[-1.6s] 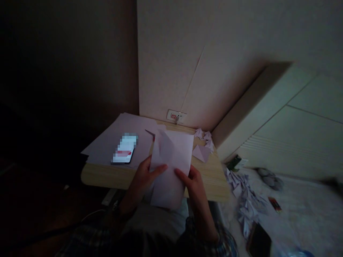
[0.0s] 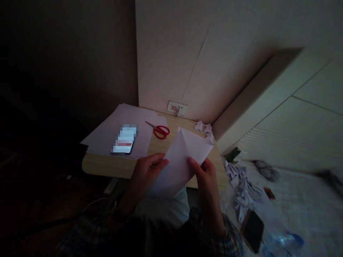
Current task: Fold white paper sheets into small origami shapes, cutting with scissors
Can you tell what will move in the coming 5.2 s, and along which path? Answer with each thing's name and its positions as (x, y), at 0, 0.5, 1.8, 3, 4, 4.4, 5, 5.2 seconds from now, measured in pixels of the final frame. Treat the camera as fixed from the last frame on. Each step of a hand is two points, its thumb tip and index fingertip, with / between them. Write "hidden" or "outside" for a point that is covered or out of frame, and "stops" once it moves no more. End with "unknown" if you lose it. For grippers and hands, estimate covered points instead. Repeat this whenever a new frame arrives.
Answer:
creased white paper sheet: (180, 162) (178, 162) (177, 164) (167, 157) (176, 160) (179, 157) (153, 140) (166, 141)
left hand: (169, 160)/(169, 166) (166, 160)/(168, 162) (166, 160)/(164, 165) (155, 153)/(153, 158) (164, 156)/(157, 161) (157, 146)/(154, 135) (121, 136)/(120, 143) (123, 133)/(119, 136)
right hand: (189, 157)/(187, 155) (196, 156)/(194, 160) (202, 150)/(195, 153) (194, 146)/(193, 147) (196, 146)/(192, 153) (191, 145)/(184, 148) (213, 145)/(208, 145) (209, 148)/(203, 146)

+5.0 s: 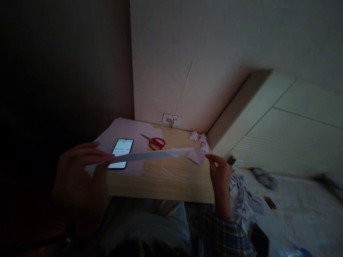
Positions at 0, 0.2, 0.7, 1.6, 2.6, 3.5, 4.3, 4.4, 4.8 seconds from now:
creased white paper sheet: (146, 156) (160, 154) (175, 154) (164, 178) (162, 178) (161, 182) (163, 185) (162, 185) (161, 196)
left hand: (115, 153)/(113, 161) (117, 150)/(113, 153) (147, 163)/(143, 158) (160, 171)/(157, 164) (161, 169)/(154, 161) (161, 169)/(156, 166) (164, 172)/(159, 168) (164, 171)/(159, 168) (151, 160)/(150, 166)
right hand: (206, 156)/(202, 156) (202, 159)/(197, 157) (183, 157)/(183, 169) (179, 159)/(182, 172) (178, 161)/(180, 169) (174, 166)/(176, 172) (177, 163)/(179, 169) stops

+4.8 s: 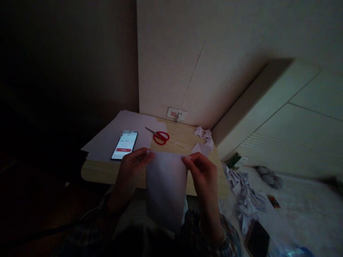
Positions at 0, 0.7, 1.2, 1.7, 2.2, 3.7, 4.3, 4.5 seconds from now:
creased white paper sheet: (166, 188) (164, 166) (170, 154) (169, 164) (168, 162) (168, 170) (168, 165) (166, 168)
left hand: (156, 153)/(155, 159) (148, 156)/(158, 156) (146, 171)/(164, 171) (147, 156)/(153, 156) (153, 155)/(157, 158) (158, 162)/(160, 167) (153, 159)/(157, 164) (160, 163)/(163, 167)
right hand: (184, 157)/(185, 165) (189, 160)/(186, 164) (191, 170)/(189, 174) (194, 168)/(194, 173) (193, 163)/(191, 168) (179, 165)/(176, 166) (190, 163)/(189, 158) (175, 164)/(171, 165)

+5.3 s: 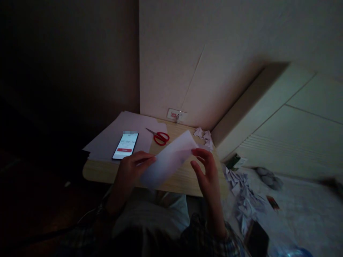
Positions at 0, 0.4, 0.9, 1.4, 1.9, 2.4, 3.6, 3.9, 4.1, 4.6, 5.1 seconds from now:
creased white paper sheet: (169, 160) (174, 163) (171, 170) (168, 183) (167, 184) (166, 175) (168, 158) (171, 163) (170, 166) (168, 171) (169, 174)
left hand: (156, 157)/(156, 160) (160, 159)/(158, 157) (163, 162)/(161, 163) (166, 166)/(165, 164) (164, 160)/(160, 161) (158, 154)/(154, 155) (155, 157)/(152, 147) (159, 160)/(155, 160) (159, 160)/(155, 160) (164, 163)/(162, 162) (166, 164)/(164, 162)
right hand: (195, 160)/(197, 153) (189, 160)/(188, 158) (182, 163)/(179, 164) (190, 153)/(191, 164) (182, 163)/(181, 172) (181, 160)/(182, 171) (187, 160)/(188, 150) (182, 162)/(181, 161) (181, 162)/(180, 163) (184, 160)/(184, 170) (184, 158)/(183, 164)

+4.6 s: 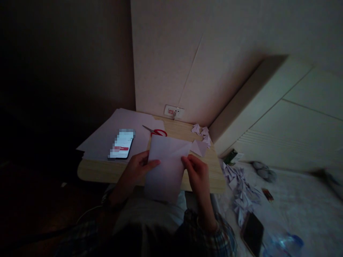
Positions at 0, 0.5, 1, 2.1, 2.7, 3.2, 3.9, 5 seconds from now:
creased white paper sheet: (166, 168) (167, 172) (165, 165) (161, 174) (167, 175) (157, 152) (155, 176) (157, 161)
left hand: (162, 160)/(159, 160) (164, 162)/(161, 159) (159, 159)/(158, 159) (148, 154)/(153, 156) (158, 163)/(158, 155) (147, 150)/(141, 144) (143, 159)/(146, 156) (147, 148)/(152, 152)
right hand: (182, 157)/(182, 167) (182, 154)/(181, 161) (176, 163)/(173, 162) (180, 161)/(172, 161) (180, 160)/(171, 156) (173, 158)/(174, 158) (172, 165)/(174, 171) (166, 163)/(168, 167)

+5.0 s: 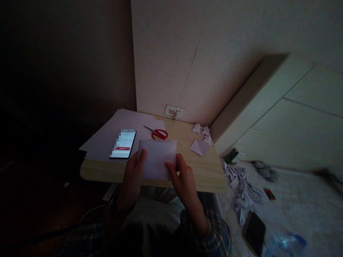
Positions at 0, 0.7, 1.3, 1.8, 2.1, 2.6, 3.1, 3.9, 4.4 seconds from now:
creased white paper sheet: (158, 160) (155, 165) (150, 159) (150, 160) (151, 160) (156, 164) (160, 167) (163, 172) (161, 171)
left hand: (148, 147)/(152, 152) (157, 157)/(151, 156) (151, 152)/(145, 150) (151, 152)/(145, 150) (152, 153)/(146, 152) (159, 157)/(152, 155) (164, 161)/(158, 158) (157, 157)/(150, 158) (152, 154)/(149, 155)
right hand: (166, 163)/(169, 166) (166, 165)/(167, 176) (166, 166)/(172, 164) (169, 165)/(172, 168) (170, 165)/(174, 164) (171, 160)/(169, 166) (175, 157)/(173, 163) (181, 159)/(176, 161) (179, 160)/(175, 162)

